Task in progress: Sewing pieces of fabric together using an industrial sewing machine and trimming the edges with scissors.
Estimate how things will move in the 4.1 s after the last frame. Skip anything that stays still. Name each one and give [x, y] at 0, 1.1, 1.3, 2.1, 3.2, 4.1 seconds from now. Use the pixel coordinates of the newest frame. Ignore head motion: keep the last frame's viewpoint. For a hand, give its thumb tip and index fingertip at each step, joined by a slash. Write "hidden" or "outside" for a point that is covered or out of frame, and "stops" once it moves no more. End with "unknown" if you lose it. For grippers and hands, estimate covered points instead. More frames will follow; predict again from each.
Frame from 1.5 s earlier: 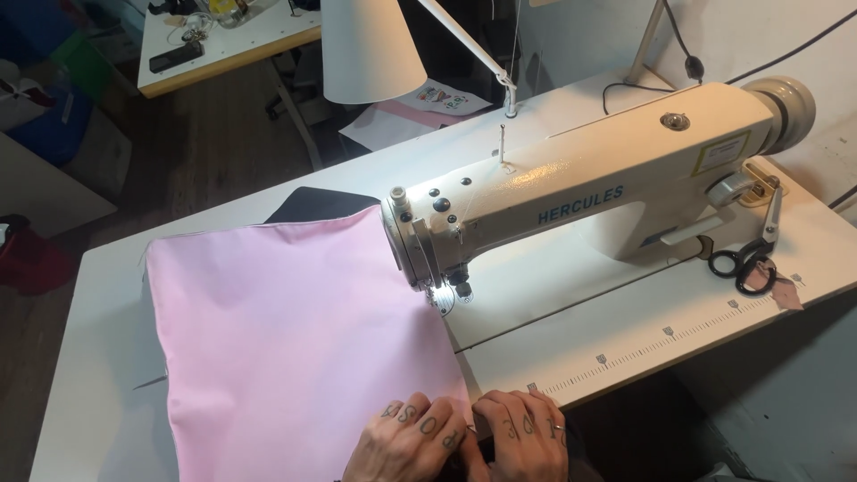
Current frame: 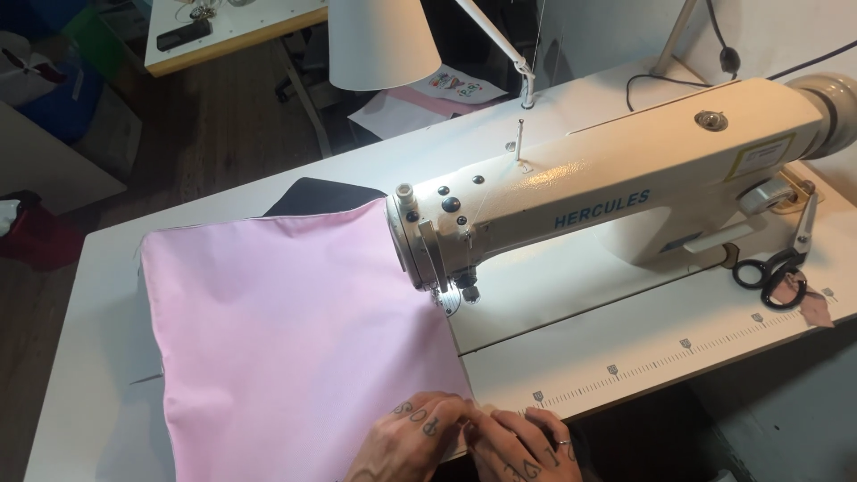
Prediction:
left hand: [458, 423]/[462, 411] [459, 400]/[463, 361] [471, 415]/[471, 377] [466, 424]/[468, 403] [464, 425]/[464, 413] [446, 394]/[451, 381]
right hand: [479, 442]/[477, 427] [490, 456]/[492, 439] [520, 438]/[520, 419] [493, 451]/[483, 423] [494, 446]/[486, 423] [478, 414]/[476, 390]

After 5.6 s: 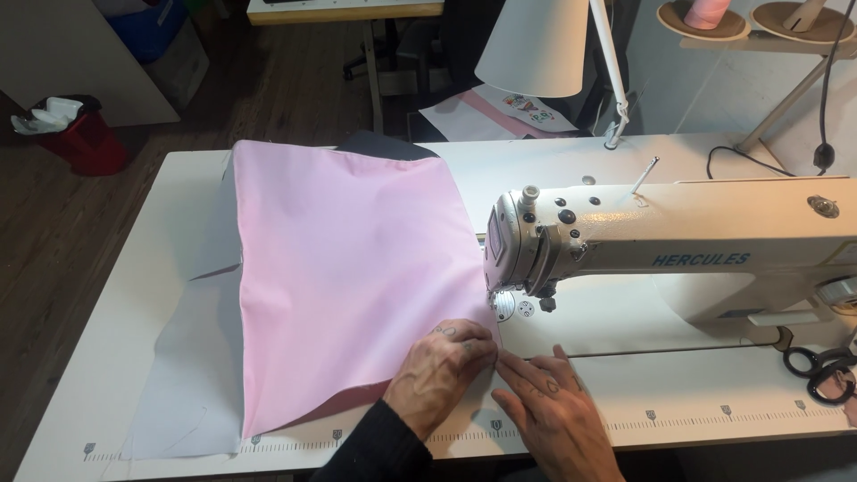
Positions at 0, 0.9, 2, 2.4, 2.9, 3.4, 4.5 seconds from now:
pink, white and black fabric piece: [355, 278] [345, 245] [351, 228] [352, 227] [353, 227] [352, 230] [344, 227]
left hand: [487, 357]/[492, 347] [469, 310]/[477, 303] [479, 305]/[485, 297] [477, 305]/[484, 298] [478, 308]/[484, 299] stops
right hand: [497, 397]/[500, 363] [487, 364]/[487, 327] [696, 346]/[771, 311] [696, 349]/[770, 313] [695, 352]/[770, 316] [695, 353]/[769, 317] [709, 354]/[746, 319]

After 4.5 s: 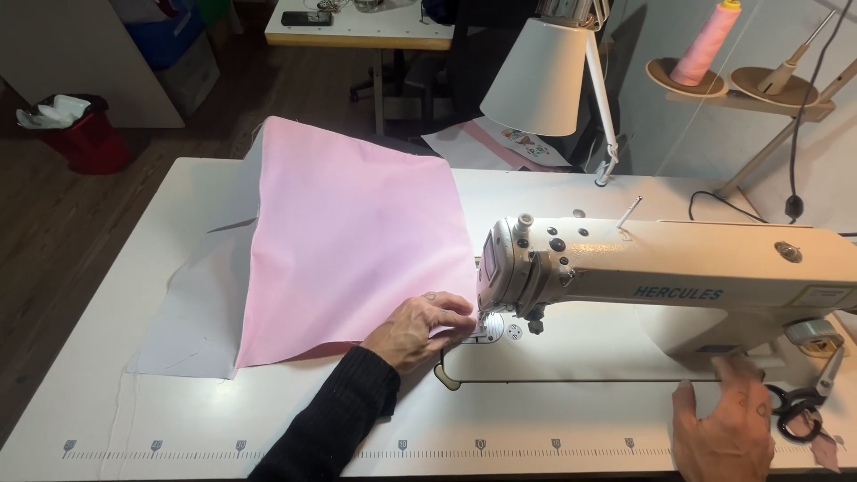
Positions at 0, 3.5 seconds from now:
pink, white and black fabric piece: [348, 244] [320, 356]
left hand: [469, 336]/[477, 329] [470, 342]/[442, 342]
right hand: [685, 390]/[718, 359] [748, 200]/[733, 176]

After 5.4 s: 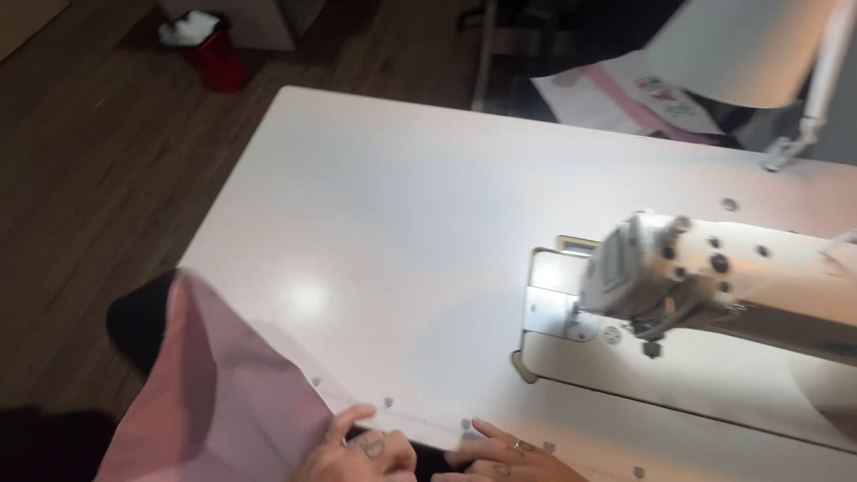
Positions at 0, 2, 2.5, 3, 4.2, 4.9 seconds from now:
pink, white and black fabric piece: [214, 402] [282, 246] [330, 286] [348, 256] [395, 243] [394, 233]
left hand: [405, 468]/[393, 473] outside/[4, 249] [407, 365]/[425, 351] [408, 395]/[437, 380] [248, 427]/[231, 415] [271, 424]/[281, 426]

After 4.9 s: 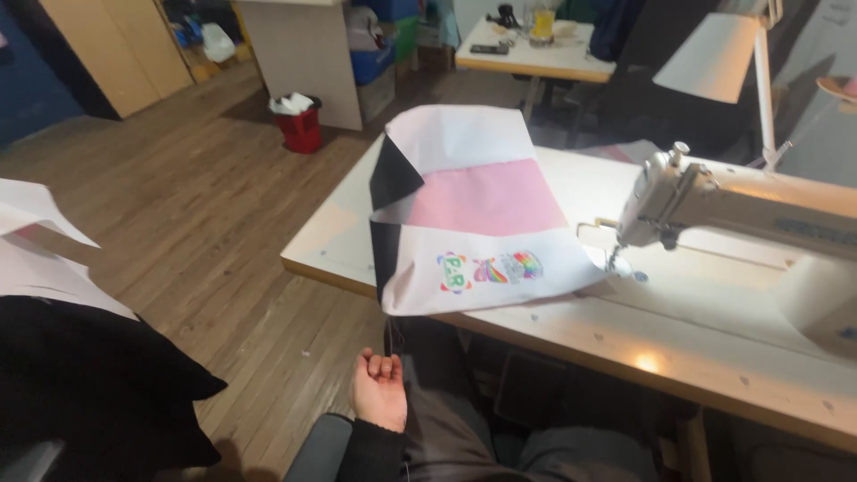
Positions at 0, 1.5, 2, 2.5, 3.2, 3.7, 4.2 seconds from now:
black-handled scissors: hidden hidden hidden [454, 381] [457, 387] [528, 400] [594, 412]
loose white thread: [392, 345] hidden [377, 328] [374, 332] hidden hidden hidden
left hand: [357, 358]/[366, 359] [395, 313]/[373, 300] [373, 341]/[376, 339] [371, 337]/[370, 338] [307, 358]/[307, 354] [226, 278]/[223, 278] [569, 312]/[572, 292]
right hand: [761, 367]/[775, 357] [640, 405]/[648, 406] unknown

